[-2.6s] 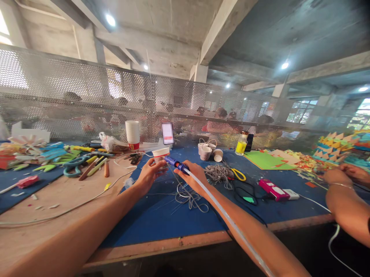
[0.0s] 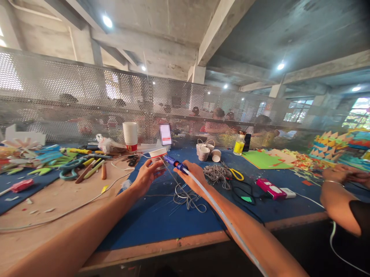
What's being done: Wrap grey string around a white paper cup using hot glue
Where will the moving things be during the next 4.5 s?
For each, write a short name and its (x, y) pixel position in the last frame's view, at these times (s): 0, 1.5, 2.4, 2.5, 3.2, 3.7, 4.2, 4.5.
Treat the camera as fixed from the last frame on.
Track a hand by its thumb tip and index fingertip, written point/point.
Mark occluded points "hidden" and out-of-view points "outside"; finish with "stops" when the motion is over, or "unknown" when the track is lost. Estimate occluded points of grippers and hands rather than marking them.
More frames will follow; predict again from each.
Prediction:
white paper cup with red band: (159, 158) (158, 157) (158, 157) (159, 157) (165, 161) (166, 161) stops
blue hot glue gun: (178, 165) (178, 162) (185, 157) (188, 155) (184, 168) (182, 173) stops
left hand: (164, 161)/(162, 159) (162, 160)/(163, 157) (160, 160)/(162, 158) (160, 160)/(162, 158) (167, 163)/(168, 160) (171, 165)/(166, 162) stops
right hand: (176, 170)/(181, 168) (176, 168)/(182, 168) (179, 162)/(181, 165) (181, 160)/(183, 163) (182, 171)/(189, 177) (168, 172)/(173, 172) (176, 164)/(178, 168) (179, 162)/(180, 167)

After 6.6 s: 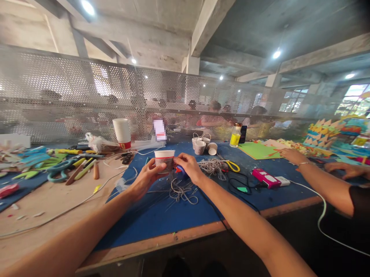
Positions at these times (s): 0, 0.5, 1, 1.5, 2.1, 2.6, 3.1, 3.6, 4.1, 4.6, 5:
white paper cup with red band: (165, 159) (165, 160) (165, 158) (164, 160) (161, 159) (161, 158) (160, 157) (156, 157) stops
blue hot glue gun: (179, 168) (179, 168) (179, 168) (179, 168) (179, 168) (180, 167) (182, 153) (184, 144) (180, 151) (176, 163) (177, 161)
left hand: (166, 165)/(168, 158) (164, 163)/(171, 159) (162, 160)/(167, 159) (167, 163)/(169, 159) (164, 162)/(165, 158) (163, 161)/(164, 156) (161, 160)/(165, 155) (160, 158)/(160, 156) stops
right hand: (174, 158)/(176, 164) (174, 158)/(175, 162) (171, 160)/(175, 160) (170, 162)/(173, 165) (168, 165)/(167, 167) (179, 170)/(186, 173) (183, 155)/(183, 163) (182, 151)/(183, 152) (175, 158)/(175, 158) (173, 169)/(175, 170) (174, 168)/(174, 166)

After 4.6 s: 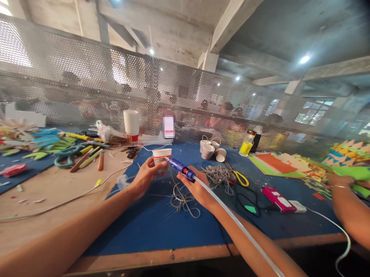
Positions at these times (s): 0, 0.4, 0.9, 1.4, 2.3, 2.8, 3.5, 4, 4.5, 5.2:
right hand: (179, 176)/(181, 176) (180, 175)/(180, 172) (176, 178)/(172, 176) (173, 183)/(171, 182) (177, 178)/(181, 176) (177, 178)/(182, 177) (178, 178)/(183, 178) (179, 177)/(184, 179) stops

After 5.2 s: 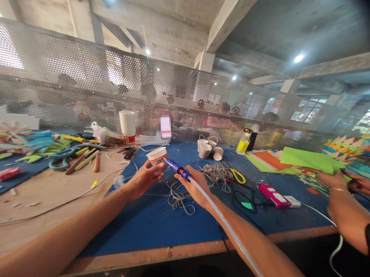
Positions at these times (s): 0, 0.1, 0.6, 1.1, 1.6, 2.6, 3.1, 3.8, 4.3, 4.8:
white paper cup with red band: (158, 158) (158, 158) (158, 158) (159, 157) (159, 158) (160, 157) (160, 157) (161, 159) (163, 161) (164, 163)
blue hot glue gun: (179, 170) (179, 170) (180, 169) (181, 168) (182, 167) (184, 165) (186, 162) (185, 165) (181, 175) (181, 175)
left hand: (166, 165)/(164, 157) (166, 165)/(164, 157) (166, 164)/(165, 156) (166, 164)/(164, 157) (166, 164)/(164, 157) (166, 165)/(165, 158) (165, 165)/(165, 158) (166, 164)/(166, 159) (169, 167)/(168, 159) (174, 170)/(170, 161)
right hand: (176, 175)/(183, 178) (176, 174)/(183, 178) (177, 174)/(183, 177) (178, 173)/(184, 178) (179, 172)/(185, 177) (181, 171)/(185, 175) (181, 168)/(184, 173) (183, 168)/(189, 174) (169, 174)/(175, 175) (172, 175)/(174, 176)

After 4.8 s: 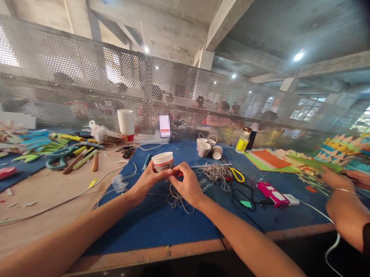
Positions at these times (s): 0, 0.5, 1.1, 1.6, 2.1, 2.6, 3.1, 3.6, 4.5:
white paper cup with red band: (163, 162) (168, 166) (167, 167) (168, 167) stops
left hand: (173, 169)/(169, 160) (174, 170)/(176, 164) stops
right hand: (171, 174)/(173, 175) (180, 165)/(180, 167) (178, 166)/(180, 169) stops

